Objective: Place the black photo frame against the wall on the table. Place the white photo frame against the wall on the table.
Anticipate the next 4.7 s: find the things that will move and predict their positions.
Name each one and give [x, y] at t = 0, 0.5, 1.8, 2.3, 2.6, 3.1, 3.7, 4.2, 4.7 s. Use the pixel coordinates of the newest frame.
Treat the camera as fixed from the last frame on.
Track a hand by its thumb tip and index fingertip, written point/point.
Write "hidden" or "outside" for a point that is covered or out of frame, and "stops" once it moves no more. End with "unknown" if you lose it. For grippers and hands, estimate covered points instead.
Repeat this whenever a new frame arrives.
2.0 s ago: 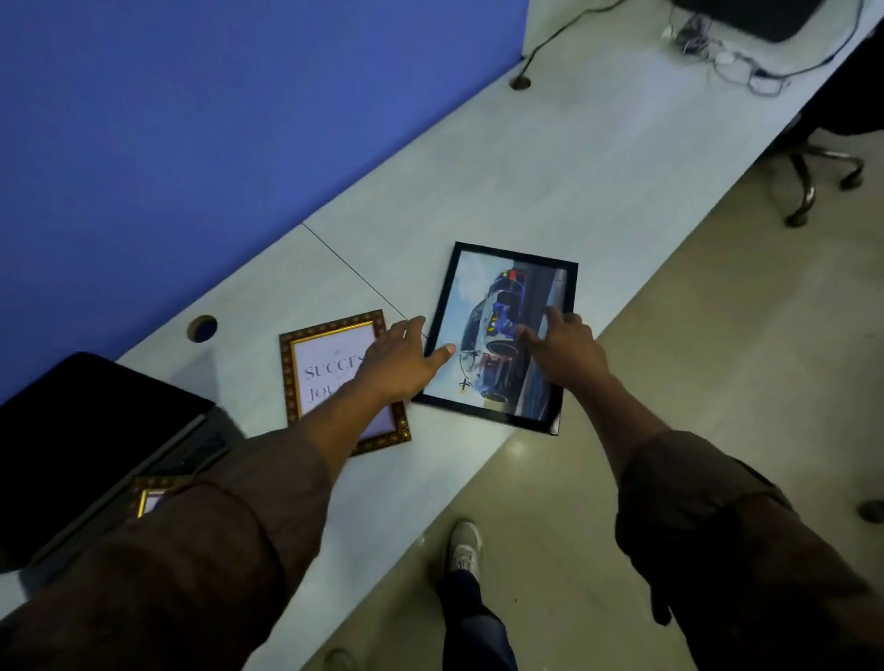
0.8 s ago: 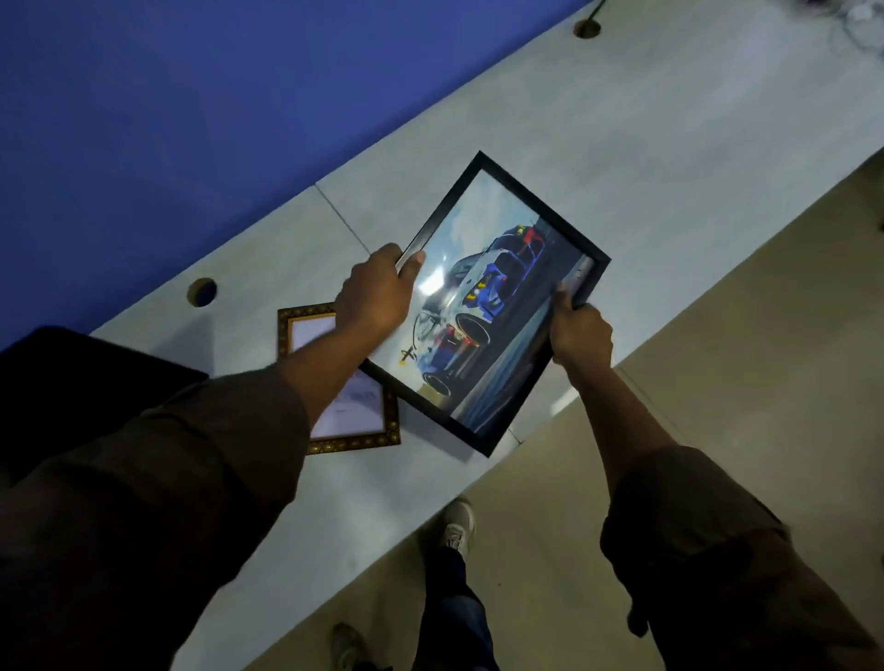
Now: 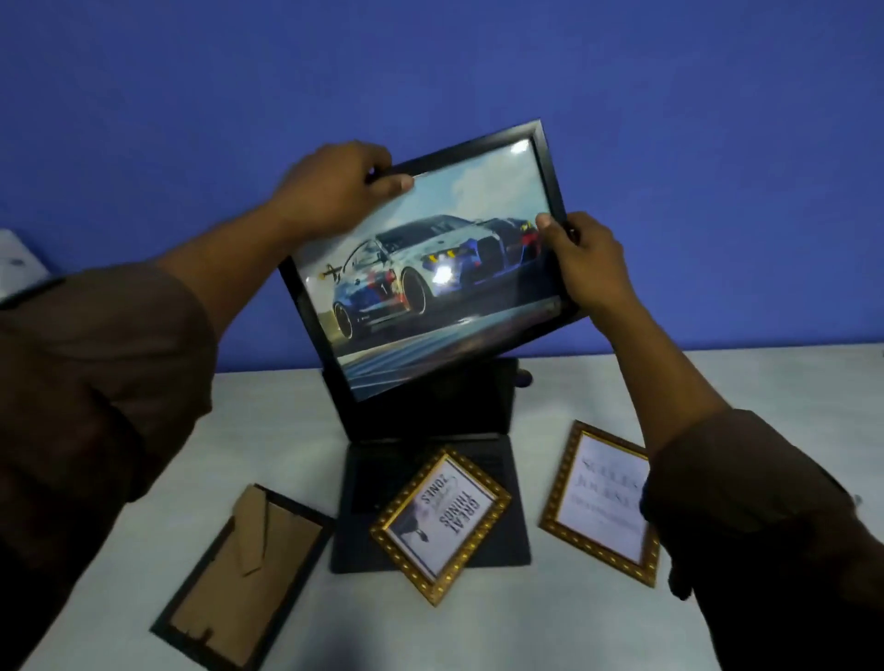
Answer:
black photo frame with car picture: [435, 270] [240, 247] [268, 338] stops
white patterned 'Small Steps' photo frame: hidden [22, 416] [22, 416] [22, 416] [22, 416] [22, 416] [22, 416] [27, 415] [42, 399]
left hand: [412, 178]/[381, 192] [118, 191]/[83, 192] [197, 358]/[193, 344] [197, 356]/[191, 340] [191, 354]/[169, 349] [135, 370]/[127, 374] [1, 479]/outside outside/[5, 484] outside
right hand: [545, 217]/[557, 255] [335, 199]/[344, 236] [302, 339]/[327, 335] [298, 336]/[331, 336] [283, 333]/[330, 330] [197, 353]/[218, 347] [67, 385]/[103, 372] [91, 390]/[101, 377] [131, 409]/[123, 399]

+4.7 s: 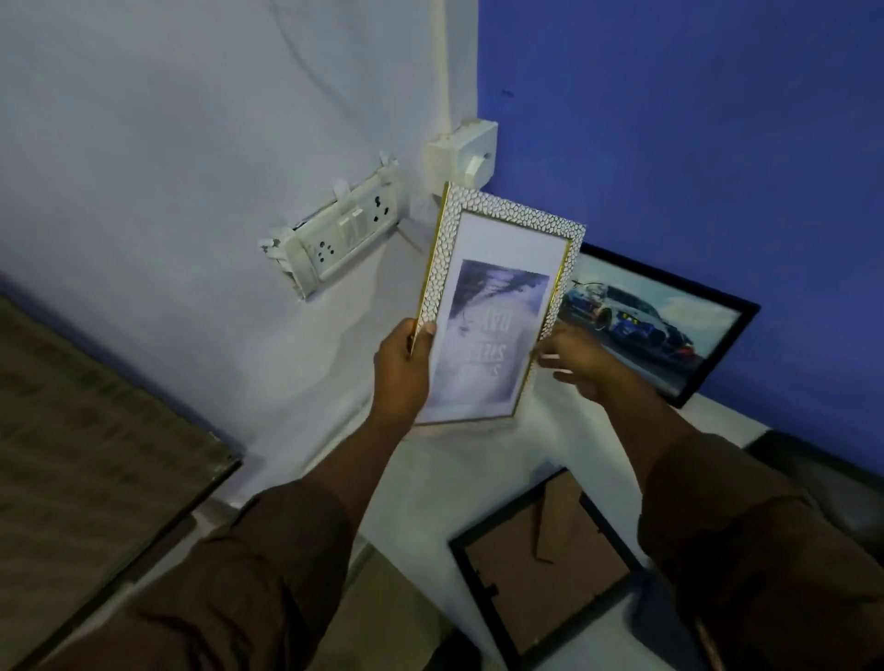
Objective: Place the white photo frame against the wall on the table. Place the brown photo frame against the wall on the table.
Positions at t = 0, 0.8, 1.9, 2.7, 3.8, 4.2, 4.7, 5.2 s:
white patterned 'Small Steps' photo frame: [488, 313] outside hidden outside outside stops
left hand: [428, 327]/[426, 351] outside outside outside outside outside outside outside
right hand: [537, 355]/[533, 340] outside unknown

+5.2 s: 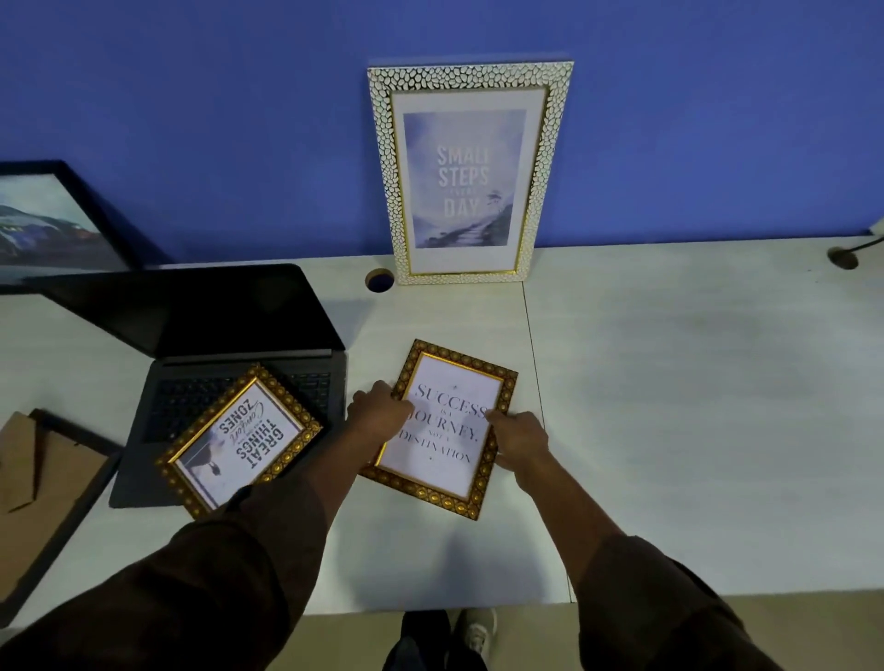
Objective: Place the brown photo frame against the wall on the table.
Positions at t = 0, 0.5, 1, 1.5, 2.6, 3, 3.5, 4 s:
brown-gold 'Success is a Journey' photo frame: [441, 429] [429, 423] [83, 498] outside outside outside outside outside
left hand: [412, 403]/[389, 400] [369, 423]/[362, 419] outside outside outside outside outside outside
right hand: [485, 410]/[494, 428] [475, 389]/[491, 399] [119, 431]/[145, 433] outside outside outside outside outside

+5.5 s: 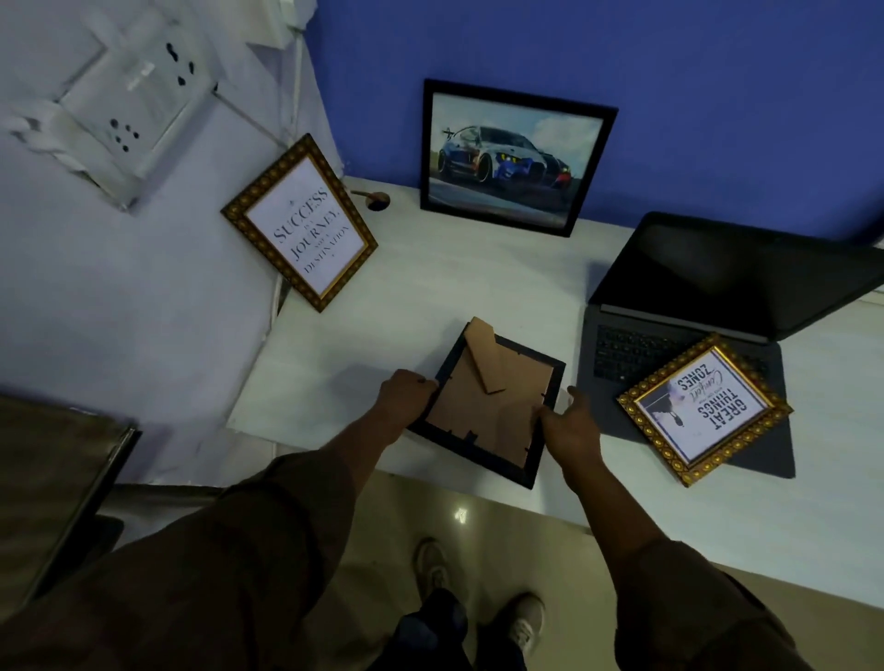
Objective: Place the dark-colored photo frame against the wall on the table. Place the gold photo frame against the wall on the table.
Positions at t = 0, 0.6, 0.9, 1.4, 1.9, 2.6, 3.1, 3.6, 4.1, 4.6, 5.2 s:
dark 'Stay Focused' photo frame: [488, 403] [553, 359] [752, 423] outside outside outside outside outside outside stops
left hand: [433, 382]/[421, 400] [482, 346]/[499, 356] [661, 383]/[683, 404] [861, 398]/outside outside outside outside outside outside/[828, 398] [788, 446]/[752, 459] [701, 382]/[672, 382]
right hand: [540, 406]/[570, 387] [666, 401]/[643, 381] outside/[854, 454] outside outside outside outside outside outside [860, 441]/[869, 425] [755, 419]/[751, 410]

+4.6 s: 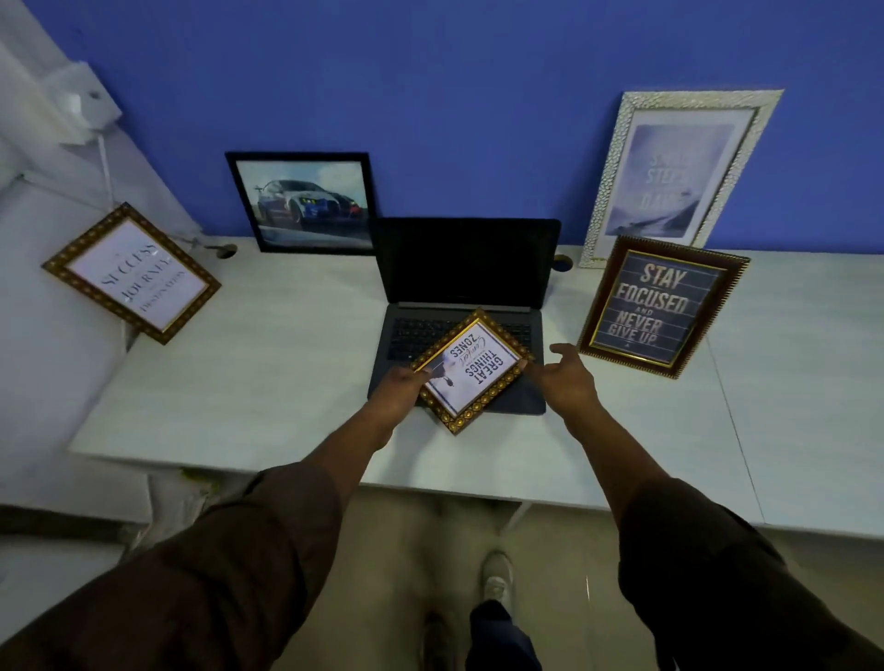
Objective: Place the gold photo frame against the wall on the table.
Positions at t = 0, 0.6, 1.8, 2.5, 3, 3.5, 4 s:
gold 'Great Things' photo frame: [467, 371] [472, 369] [215, 327] [251, 325] [261, 327] [262, 322] [263, 319]
left hand: [441, 365]/[443, 386] [451, 344]/[441, 351] [151, 317]/[171, 322] [167, 304]/[225, 314] [184, 293]/[244, 315] [177, 289]/[230, 304] [174, 293]/[224, 305]
right hand: [520, 358]/[550, 350] [497, 367]/[506, 363] [225, 267]/[249, 268] [260, 263]/[267, 289] [266, 260]/[272, 287] [272, 269]/[279, 292] [287, 274]/[278, 288]

